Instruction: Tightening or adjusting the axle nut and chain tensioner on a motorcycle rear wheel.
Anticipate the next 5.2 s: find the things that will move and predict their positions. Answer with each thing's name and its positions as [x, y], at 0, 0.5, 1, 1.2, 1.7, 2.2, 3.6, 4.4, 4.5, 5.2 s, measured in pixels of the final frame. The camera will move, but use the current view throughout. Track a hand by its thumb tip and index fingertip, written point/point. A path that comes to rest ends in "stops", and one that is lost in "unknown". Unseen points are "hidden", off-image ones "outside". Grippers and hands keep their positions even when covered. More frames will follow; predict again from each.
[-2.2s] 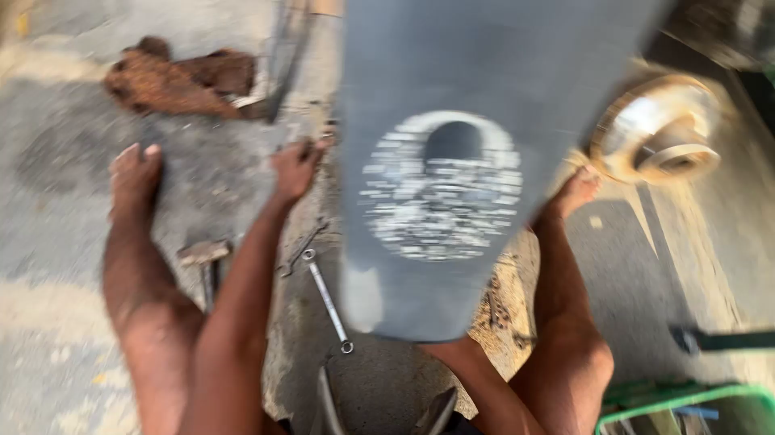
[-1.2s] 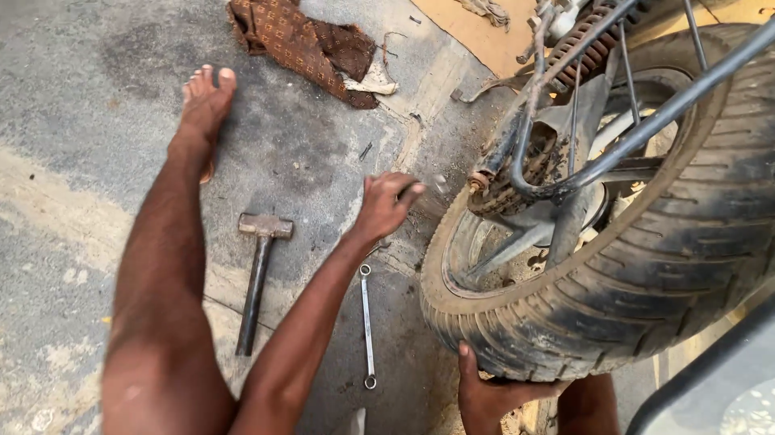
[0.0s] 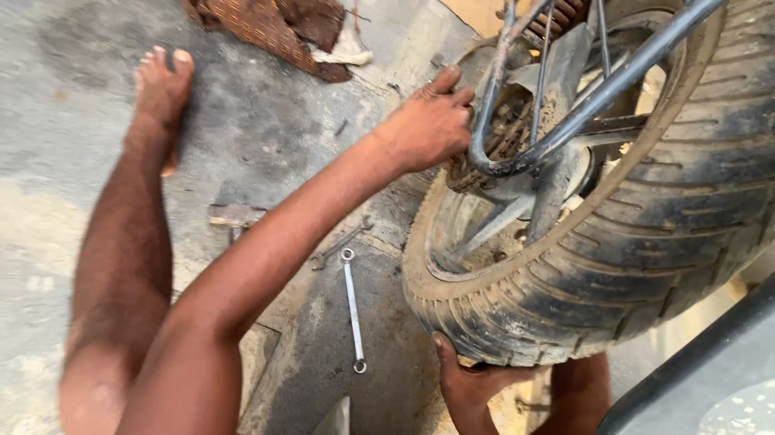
small silver open-ended spanner: hidden hidden hidden [444, 120] [439, 122] [450, 122] [425, 138] [442, 196] [445, 196] [409, 162]
left hand: [452, 135]/[444, 142] [456, 149]/[449, 146] [460, 142]/[445, 142] [445, 143]/[429, 145] [437, 142]/[427, 147] [441, 145]/[443, 151] [432, 151]/[424, 146] [440, 179]/[430, 173] [443, 177]/[443, 178] [423, 167]/[405, 154]
right hand: [446, 342]/[552, 366] [440, 339]/[550, 366] [441, 337]/[552, 357] [444, 337]/[554, 351] [442, 335]/[552, 353] [438, 338]/[546, 349] [441, 336]/[549, 356] [441, 338]/[544, 361] [443, 339]/[543, 359] [440, 333]/[547, 348]

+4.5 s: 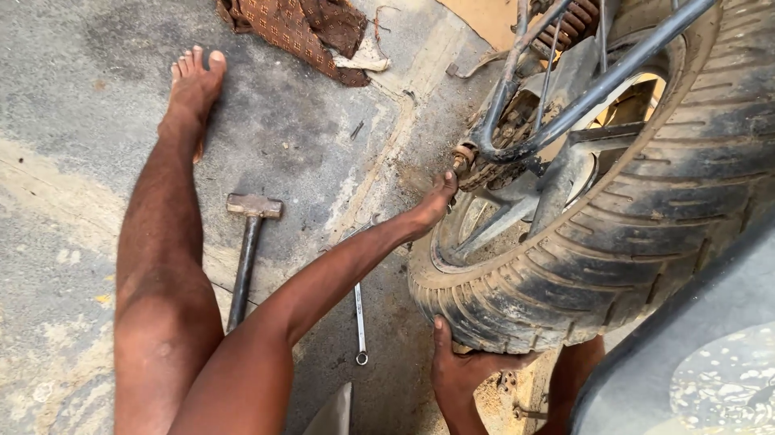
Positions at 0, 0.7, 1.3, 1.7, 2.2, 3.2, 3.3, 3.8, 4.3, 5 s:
small silver open-ended spanner: [453, 191] [422, 151] [435, 118] [440, 125] [448, 154] [458, 196] [461, 195] [456, 194] [453, 191] [420, 151]
left hand: [452, 170]/[452, 175] [434, 157]/[418, 144] [445, 138]/[444, 135] [442, 123]/[440, 126] [511, 143]/[509, 123] [458, 195]/[467, 207] [460, 194]/[472, 210] [454, 187]/[463, 210] [449, 191]/[453, 208] [421, 159]/[400, 166]

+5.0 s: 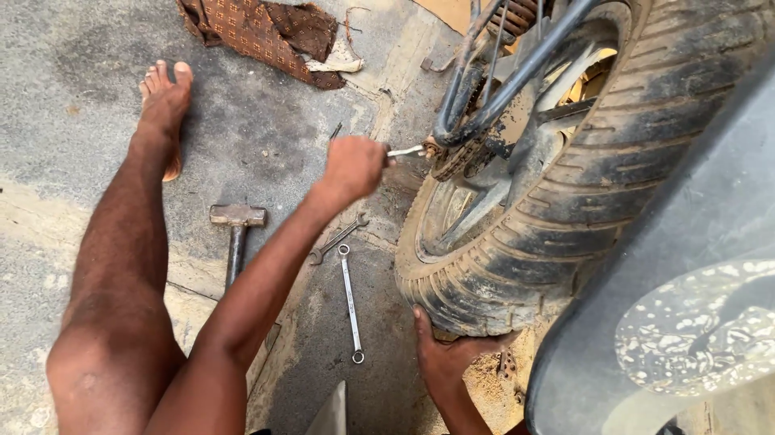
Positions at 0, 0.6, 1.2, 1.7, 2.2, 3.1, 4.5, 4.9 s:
small silver open-ended spanner: [392, 153] [408, 118] [409, 115] [410, 118] [407, 118] [402, 151] [401, 120] [416, 123]
left hand: [394, 161]/[375, 169] [415, 125]/[393, 136] [439, 141]/[409, 131] [429, 138]/[399, 138] [414, 121]/[399, 136] [408, 165]/[421, 154] [398, 126]/[401, 132] [444, 145]/[438, 140]
right hand: [423, 310]/[521, 325] [425, 311]/[521, 333] [426, 312]/[523, 329] [422, 316]/[523, 329] [419, 316]/[519, 330] [419, 320]/[518, 341] [424, 316]/[520, 329] [419, 320]/[518, 332]

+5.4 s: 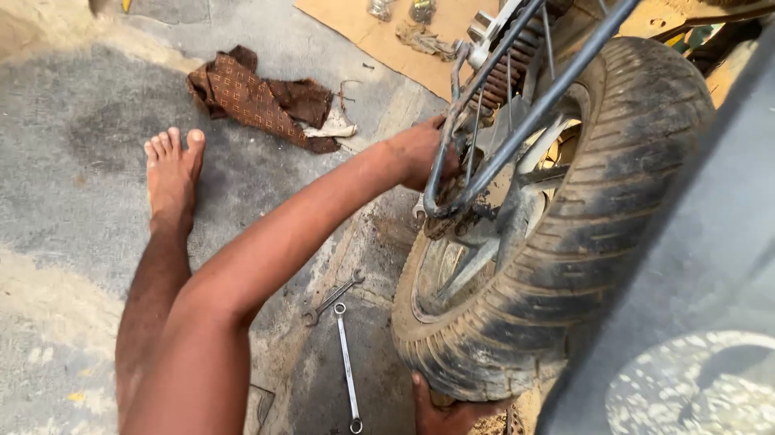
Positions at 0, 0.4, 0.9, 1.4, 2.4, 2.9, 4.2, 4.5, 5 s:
small silver open-ended spanner: [426, 184] [424, 171] hidden hidden [397, 226] [378, 235] [399, 195] stops
left hand: [437, 175]/[431, 173] [414, 179]/[409, 176] [448, 199]/[448, 192] [441, 194]/[442, 188] [407, 219]/[413, 213] [380, 226]/[384, 225] [426, 198]/[417, 217] [412, 188]/[418, 211] [411, 190]/[417, 214]
right hand: [421, 374]/[522, 388] [424, 369]/[521, 388] [418, 377]/[518, 383] [416, 380]/[519, 387] [411, 370]/[511, 381] [414, 364]/[510, 376] [413, 360]/[507, 373] [411, 356]/[506, 368] [416, 354]/[505, 369]

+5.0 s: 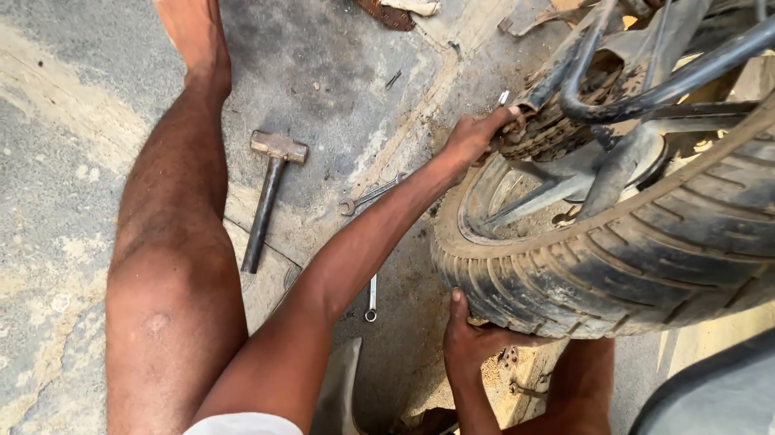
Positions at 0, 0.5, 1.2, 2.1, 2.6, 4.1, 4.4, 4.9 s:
small silver open-ended spanner: [496, 114] [495, 108] [477, 115] [468, 86] [519, 73] [471, 108] [501, 65] hidden
left hand: [509, 112]/[503, 143] [510, 102]/[516, 127] [510, 115]/[489, 138] [490, 95]/[496, 96] [521, 115]/[502, 108] [484, 108]/[482, 107] [503, 110]/[491, 109] [525, 128]/[494, 127]
right hand: [461, 290]/[554, 331] [460, 285]/[551, 333] [451, 292]/[560, 332] [458, 295]/[566, 327] [460, 300]/[565, 328] [458, 308]/[557, 325] stops

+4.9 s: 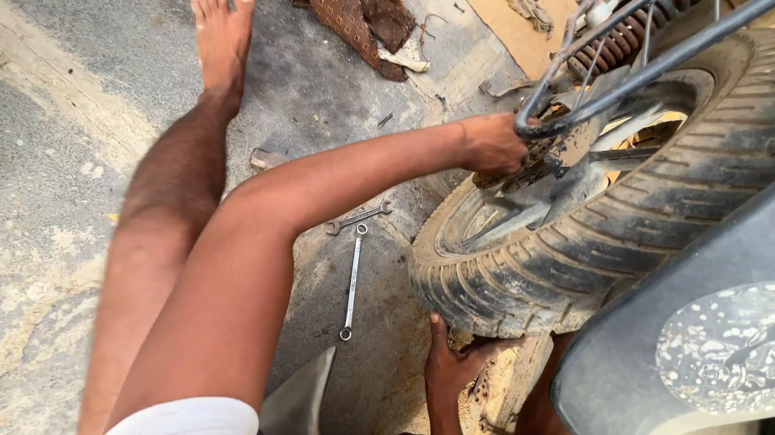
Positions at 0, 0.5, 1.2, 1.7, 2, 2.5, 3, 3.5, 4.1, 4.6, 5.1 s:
small silver open-ended spanner: hidden hidden [523, 108] [506, 117] [505, 115] [484, 147] [480, 179] [479, 219] [485, 170] [491, 113] [493, 111]
left hand: [504, 160]/[477, 157] [501, 147]/[483, 148] [526, 139]/[536, 123] [525, 150]/[522, 144] [526, 150]/[519, 141] [506, 170]/[503, 154] [504, 180]/[502, 175] [499, 208]/[496, 202] [484, 164]/[495, 163] [512, 126]/[511, 129] [508, 135]/[507, 135]

